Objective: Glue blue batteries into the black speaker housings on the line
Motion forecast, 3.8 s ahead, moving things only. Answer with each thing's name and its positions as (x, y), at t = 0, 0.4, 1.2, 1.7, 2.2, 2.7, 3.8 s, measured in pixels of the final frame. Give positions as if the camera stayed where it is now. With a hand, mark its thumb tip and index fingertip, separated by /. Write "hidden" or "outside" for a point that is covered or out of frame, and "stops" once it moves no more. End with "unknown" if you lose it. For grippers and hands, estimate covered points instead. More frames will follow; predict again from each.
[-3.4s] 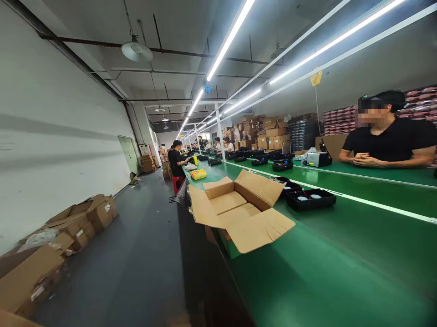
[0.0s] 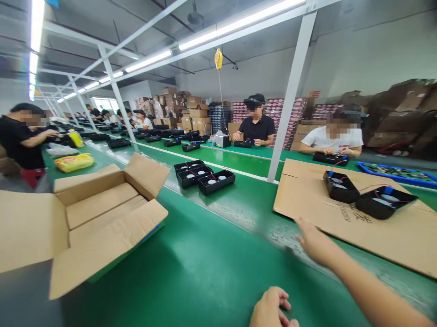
black speaker housing: (216, 182) (216, 182) (248, 212) outside outside outside outside
left hand: outside/(286, 298) (230, 206)/(226, 191) (226, 229)/(228, 230) (289, 320)/(306, 309) outside outside outside
right hand: (296, 230)/(294, 220) (257, 260)/(265, 245) (295, 251)/(281, 239) outside outside unknown

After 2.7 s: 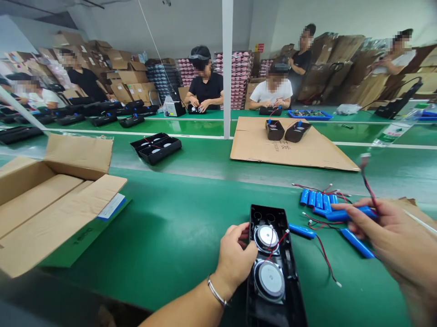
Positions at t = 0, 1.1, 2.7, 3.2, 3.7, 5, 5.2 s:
black speaker housing: (273, 265) (273, 267) (280, 271) (279, 270) (282, 269) (277, 266) (277, 266)
translucent plastic glue bottle: (429, 228) hidden hidden hidden (380, 239) (303, 214) (298, 212)
left hand: (254, 242)/(253, 225) (257, 243)/(256, 226) (258, 241)/(254, 224) (262, 241)/(257, 222) stops

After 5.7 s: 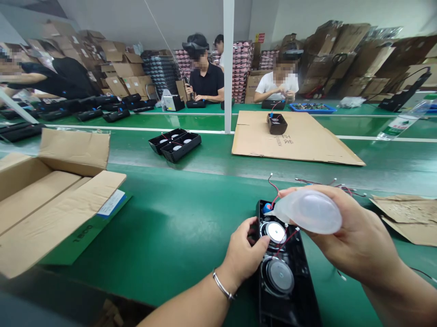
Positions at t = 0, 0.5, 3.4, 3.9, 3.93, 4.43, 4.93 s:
black speaker housing: (283, 265) (280, 265) (277, 123) stops
black speaker housing: (180, 147) (180, 147) (266, 172) (299, 255) (297, 254) (287, 241) (286, 237)
blue battery with wires: (364, 236) (364, 236) (364, 236) (360, 225) (359, 224) (354, 209) (270, 192)
translucent plastic glue bottle: (307, 211) (317, 206) outside hidden hidden hidden hidden
left hand: (267, 238)/(259, 219) (262, 237)/(260, 219) (228, 185)/(227, 188) (237, 221)/(241, 226) (237, 216)/(242, 222) (260, 212)/(254, 193) (274, 223)/(260, 193)
right hand: (299, 215)/(292, 194) (307, 210)/(307, 190) unknown

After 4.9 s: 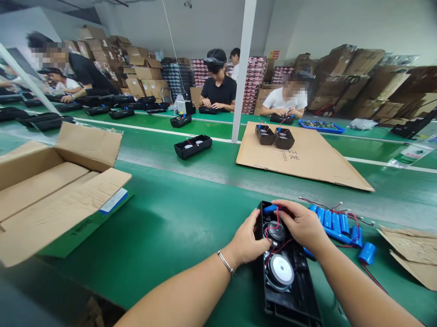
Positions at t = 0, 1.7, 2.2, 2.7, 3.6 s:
black speaker housing: (284, 263) (294, 259) (292, 259) (289, 260) (284, 261)
blue battery with wires: (271, 209) (281, 207) (280, 210) (273, 207) (266, 208)
translucent plastic glue bottle: hidden hidden hidden (324, 211) (293, 206)
left hand: (272, 242)/(261, 209) (259, 217)/(267, 215) (258, 215)/(266, 215) (254, 211)/(258, 206) (251, 211)/(256, 203)

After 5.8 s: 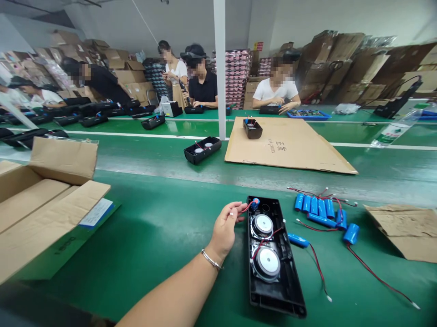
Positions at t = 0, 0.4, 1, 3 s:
black speaker housing: (271, 254) (280, 240) (297, 135) (297, 135)
black speaker housing: (203, 150) (203, 150) (203, 150) (270, 262)
blue battery with wires: (255, 204) (260, 196) (287, 128) (287, 128)
blue battery with wires: (298, 240) (298, 240) (298, 240) (335, 236)
left hand: (235, 207)/(241, 205) (234, 212)/(234, 200) (235, 213)/(233, 205) (247, 239)/(235, 212)

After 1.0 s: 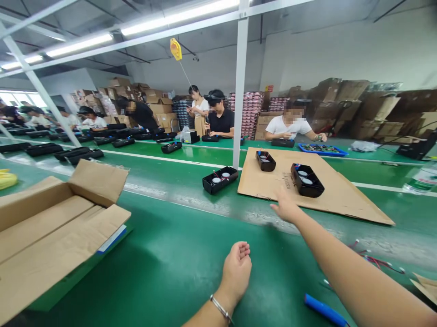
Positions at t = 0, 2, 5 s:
black speaker housing: (220, 180) outside outside
blue battery with wires: (326, 311) (386, 318) (282, 258)
left hand: (251, 258)/(249, 247) (267, 298)/(251, 257) (283, 289)/(269, 258)
right hand: (274, 203)/(272, 193) outside/(392, 306) unknown

